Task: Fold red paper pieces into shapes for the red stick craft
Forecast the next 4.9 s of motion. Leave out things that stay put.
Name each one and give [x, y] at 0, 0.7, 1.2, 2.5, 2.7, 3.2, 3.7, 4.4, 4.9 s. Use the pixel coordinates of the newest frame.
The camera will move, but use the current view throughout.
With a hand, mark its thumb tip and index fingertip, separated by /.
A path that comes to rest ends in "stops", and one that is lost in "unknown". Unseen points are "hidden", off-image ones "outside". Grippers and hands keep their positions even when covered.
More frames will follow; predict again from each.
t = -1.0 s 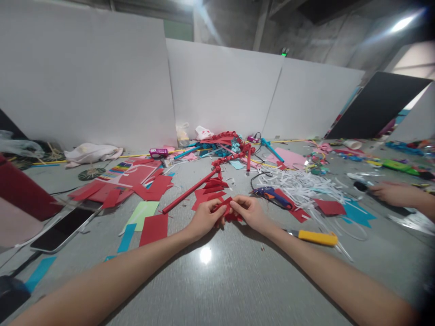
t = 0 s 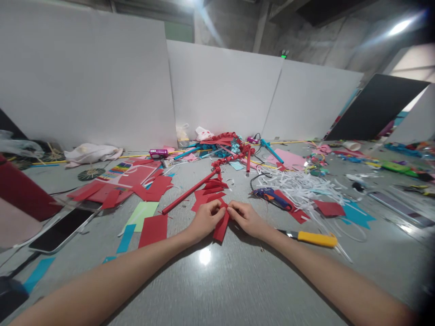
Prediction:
red paper piece: [222, 225] [222, 223] [222, 225] [222, 228] [223, 229] [223, 229] [220, 224] [227, 215] [227, 209]
left hand: [227, 209]/[220, 216] [225, 207]/[224, 208] [226, 205]/[225, 209] [229, 210]/[228, 216] [230, 212]/[228, 217] [230, 212]/[229, 219] [228, 208]/[226, 214] [230, 211]/[227, 218] [223, 201]/[219, 206]
right hand: [228, 209]/[231, 218] [229, 208]/[234, 218] [228, 210]/[234, 220] [227, 210]/[233, 218] [228, 209]/[233, 218] [228, 209]/[234, 218] [228, 209]/[233, 218] [229, 210]/[236, 220] [235, 203]/[238, 213]

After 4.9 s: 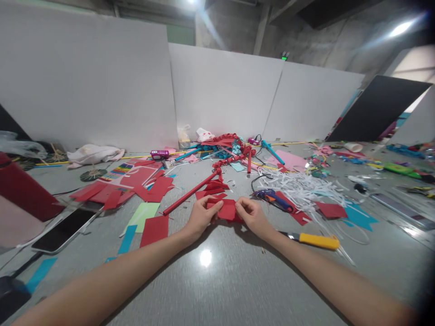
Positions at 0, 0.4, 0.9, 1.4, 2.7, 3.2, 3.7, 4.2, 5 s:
red paper piece: [228, 210] [225, 211] [223, 212] [226, 224] [227, 214] [228, 214] [227, 215] [226, 218] [227, 220]
left hand: [224, 202]/[220, 207] [221, 199]/[219, 211] [221, 200]/[220, 212] [232, 212]/[226, 224] [230, 210]/[224, 222] [230, 211]/[225, 222] [230, 211]/[225, 223] [228, 208]/[226, 223] [231, 214]/[225, 225]
right hand: [236, 204]/[239, 214] [229, 216]/[233, 228] [229, 217]/[232, 231] [231, 209]/[237, 219] [230, 212]/[235, 222] [230, 213]/[233, 222] [230, 214]/[234, 223] [230, 214]/[235, 224] [231, 212]/[237, 225]

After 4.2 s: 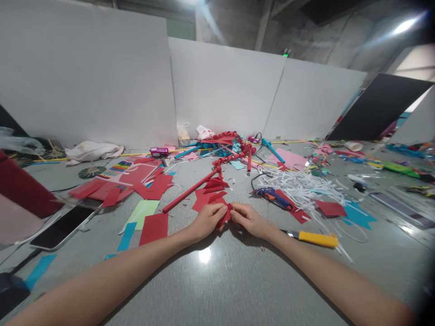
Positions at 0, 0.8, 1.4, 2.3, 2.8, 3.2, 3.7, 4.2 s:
red paper piece: [226, 216] [227, 218] [223, 218] [224, 225] stops
left hand: [228, 206]/[226, 221] [230, 212]/[225, 223] [226, 206]/[226, 207] [228, 206]/[228, 212] [231, 208]/[230, 213] [231, 208]/[230, 214] stops

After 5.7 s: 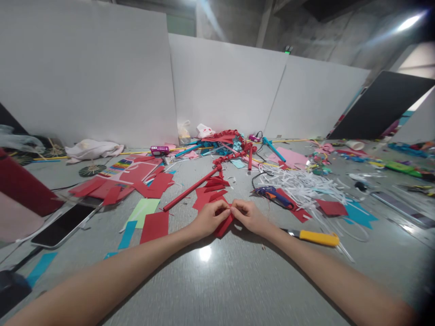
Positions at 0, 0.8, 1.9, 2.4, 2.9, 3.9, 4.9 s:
red paper piece: [224, 225] [230, 198] [227, 194] [228, 197] [228, 203] [227, 206] [206, 207]
left hand: [232, 210]/[231, 216] [223, 199]/[221, 194] [221, 195]/[218, 198] [221, 197]/[217, 195] [226, 201]/[228, 204] [224, 200]/[226, 211] [197, 188]/[204, 194]
right hand: [230, 208]/[237, 217] [241, 191]/[242, 194] [237, 195]/[237, 197] [237, 195]/[240, 197] [235, 199]/[235, 196] [233, 198]/[231, 208] [229, 208]/[228, 215]

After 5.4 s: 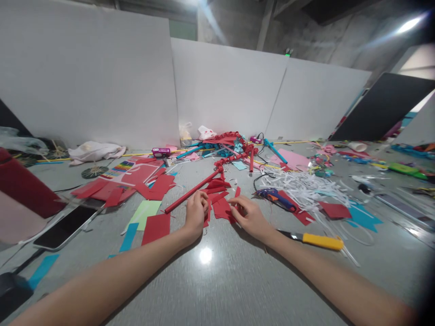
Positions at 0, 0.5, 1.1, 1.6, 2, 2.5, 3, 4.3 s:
red paper piece: [207, 212] [208, 211] [208, 211] [208, 212] [209, 213] [228, 210] [227, 207] [227, 203]
left hand: [202, 193]/[206, 199] [203, 194]/[206, 200] [203, 195]/[207, 201] [204, 195]/[208, 201] [206, 194]/[209, 200] [225, 204]/[226, 204] [222, 198]/[217, 209] [227, 200]/[224, 193]
right hand: [231, 208]/[228, 206] [225, 216]/[231, 211] [225, 217]/[230, 212] [225, 216]/[230, 216] [227, 212]/[229, 216] [232, 205]/[233, 213] [234, 204]/[236, 214] [231, 208]/[229, 202]

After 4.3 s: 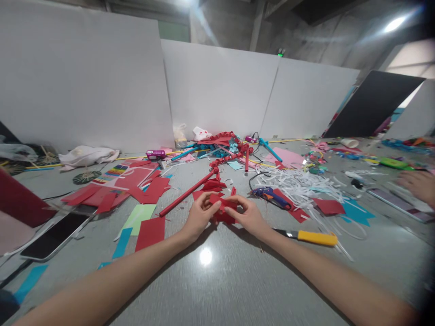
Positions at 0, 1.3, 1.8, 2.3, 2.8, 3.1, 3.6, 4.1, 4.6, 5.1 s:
left hand: [221, 201]/[218, 194] [223, 202]/[223, 204] [221, 201]/[220, 197] [223, 203]/[221, 203] [226, 205]/[224, 206] [229, 211]/[227, 213] [229, 210]/[228, 216] [229, 212]/[230, 216] [229, 212]/[230, 218] [231, 214]/[226, 221]
right hand: [226, 208]/[224, 202] [230, 204]/[225, 204] [231, 202]/[229, 204] [231, 202]/[230, 198] [232, 202]/[231, 196] [231, 204]/[230, 198] stops

